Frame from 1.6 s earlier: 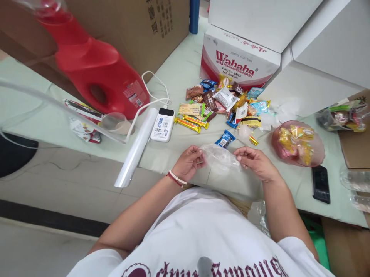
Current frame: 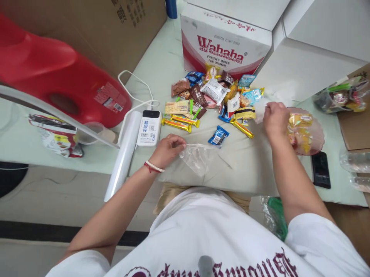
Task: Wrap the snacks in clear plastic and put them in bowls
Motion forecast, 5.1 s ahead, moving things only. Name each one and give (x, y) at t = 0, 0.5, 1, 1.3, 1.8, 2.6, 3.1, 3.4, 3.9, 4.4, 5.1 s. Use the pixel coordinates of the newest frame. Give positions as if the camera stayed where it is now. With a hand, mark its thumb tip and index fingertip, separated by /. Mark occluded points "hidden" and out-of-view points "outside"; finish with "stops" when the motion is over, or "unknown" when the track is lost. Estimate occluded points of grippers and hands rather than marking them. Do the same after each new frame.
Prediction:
clear plastic sheet: (198, 158) (208, 161) (210, 153) (221, 152) (230, 134) (211, 142) (220, 144) (213, 147) (213, 147) (210, 165) (203, 141)
white and brown snack packet: (214, 91) (214, 91) (214, 91) (214, 91) (214, 91) (214, 91) (214, 91) (214, 91) (202, 140) (205, 152) (205, 152)
left hand: (187, 147)/(185, 145) (189, 144)/(187, 143) (209, 163)/(210, 163) (216, 148)/(210, 152) (196, 141)/(191, 145) (185, 149)/(184, 140) (196, 151)/(200, 145) (198, 154)/(195, 138) (195, 157)/(189, 139) (184, 186)/(191, 174) (181, 145)/(175, 140)
right hand: (265, 109)/(265, 107) (224, 141)/(222, 138) (219, 152)/(221, 153) (218, 157)/(220, 160) (241, 152)/(241, 155) (225, 139)/(224, 143) (235, 136)/(238, 142) (224, 102)/(229, 93) (214, 144)/(206, 129) (231, 179)/(226, 173) (210, 125)/(211, 116)

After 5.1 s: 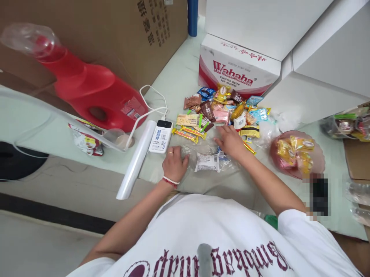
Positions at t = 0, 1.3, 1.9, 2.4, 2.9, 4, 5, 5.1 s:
clear plastic sheet: (208, 158) (203, 163) (216, 161) (210, 162) (250, 161) hidden (305, 155) (305, 155)
white and brown snack packet: (208, 162) (201, 161) (214, 160) (209, 160) (247, 160) hidden (305, 155) (305, 155)
clear plastic sheet: (268, 133) (268, 133) (268, 133) (268, 133) (268, 133) (260, 140) (223, 156) (226, 158)
left hand: (187, 154)/(182, 149) (186, 157)/(183, 165) (206, 162)/(211, 160) (206, 164)/(200, 158) (216, 181)/(217, 164) (190, 174)/(189, 173) (206, 146)/(204, 151) (203, 145)/(202, 149)
right hand: (216, 140)/(217, 131) (212, 175)/(203, 171) (227, 160)/(235, 152) (222, 162)/(218, 158) (261, 163)/(261, 156) (266, 136)/(262, 140) (238, 159)/(236, 159) (238, 167)/(236, 165)

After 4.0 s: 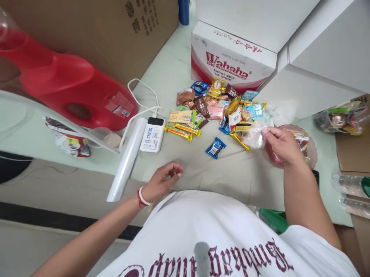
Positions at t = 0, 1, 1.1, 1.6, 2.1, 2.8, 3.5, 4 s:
clear plastic sheet: (254, 137) (217, 154) (220, 155) (216, 168) (216, 168) (211, 154) (211, 143) (219, 158)
left hand: (183, 173)/(183, 173) (200, 145)/(197, 149) (196, 143)/(196, 147) (204, 147)/(201, 148) (211, 146)/(207, 150) (196, 149)/(196, 150) (185, 137)/(186, 142) (221, 152)/(215, 148)
right hand: (260, 132)/(256, 136) (232, 157)/(231, 156) (233, 165)/(231, 163) (233, 183)/(227, 184) (235, 185)/(228, 186) (224, 150)/(222, 142) (233, 137)/(229, 140) (227, 137)/(224, 140)

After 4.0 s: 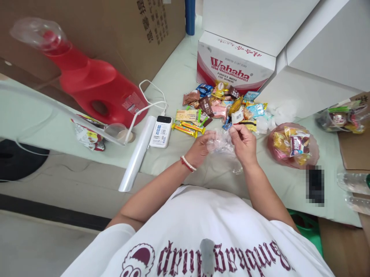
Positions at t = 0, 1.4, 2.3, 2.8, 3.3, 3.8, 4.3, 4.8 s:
clear plastic sheet: (223, 149) (225, 168) (207, 164) (205, 162) (218, 166) (218, 166) (209, 170) (210, 159)
red and white snack packet: (238, 115) (238, 115) (238, 115) (238, 115) (237, 116) (209, 159) stops
left hand: (225, 142)/(219, 141) (194, 162)/(199, 154) (184, 159)/(180, 153) (191, 162)/(197, 156) (197, 170)/(198, 154) (194, 170)/(194, 152) (180, 186)/(189, 180) (192, 151)/(187, 152)
right hand: (230, 129)/(228, 134) (245, 166)/(260, 161) (226, 138)/(222, 136) (218, 179)/(214, 169) (234, 110)/(244, 112) (216, 162)/(209, 151) (227, 193)/(221, 189) (228, 147)/(227, 144)

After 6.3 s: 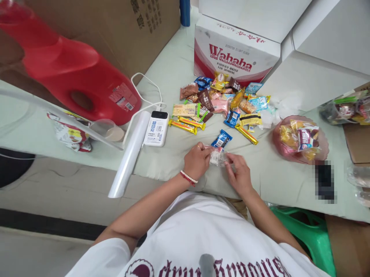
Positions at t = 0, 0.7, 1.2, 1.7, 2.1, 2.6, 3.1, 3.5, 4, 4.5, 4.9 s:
clear plastic sheet: (216, 156) (232, 157) (306, 148) (300, 149) stops
red and white snack packet: (216, 156) (232, 156) (306, 148) (300, 149) stops
clear plastic sheet: (271, 117) (271, 117) (271, 117) (271, 117) (265, 119) (227, 159) (221, 158) (219, 164) (214, 160) (209, 151) (211, 150)
left hand: (209, 153)/(214, 150) (225, 173)/(226, 157) (194, 165)/(193, 158) (193, 165)/(191, 158) (190, 167)/(192, 166) (229, 161)/(223, 160) (211, 158)/(208, 162) (205, 161)/(202, 163) (207, 161)/(203, 164) (199, 147)/(197, 154) (201, 146)/(197, 153)
right hand: (225, 164)/(223, 153) (235, 160)/(232, 151) (311, 150)/(307, 143) (307, 135)/(308, 133) (270, 118)/(269, 118) (229, 166)/(232, 165) (234, 161)/(235, 153) (234, 157)/(234, 159) (244, 137)/(243, 134) (218, 148)/(220, 152) (220, 158)/(220, 159)

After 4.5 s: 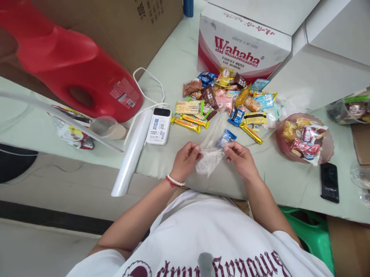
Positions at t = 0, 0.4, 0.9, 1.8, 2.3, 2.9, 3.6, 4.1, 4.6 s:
clear plastic sheet: (212, 150) (215, 149) (221, 160) (218, 161) (219, 161) (227, 164) (227, 164) (217, 162) (218, 160)
golden yellow snack packet: (242, 96) (242, 96) (242, 96) (242, 96) (242, 96) (241, 98) (216, 168) stops
left hand: (202, 146)/(200, 153) (204, 145)/(200, 151) (204, 160)/(202, 163) (189, 168)/(189, 166) (201, 149)/(200, 151) (204, 168)/(209, 156) (189, 177)/(195, 160) (188, 167)/(187, 173) (194, 155)/(183, 141)
right hand: (222, 147)/(223, 151) (224, 158)/(224, 159) (237, 150)/(239, 150) (252, 170)/(252, 172) (235, 148)/(234, 148) (246, 93)/(247, 104) (226, 178)/(219, 164) (246, 176)/(241, 176) (215, 137)/(214, 134)

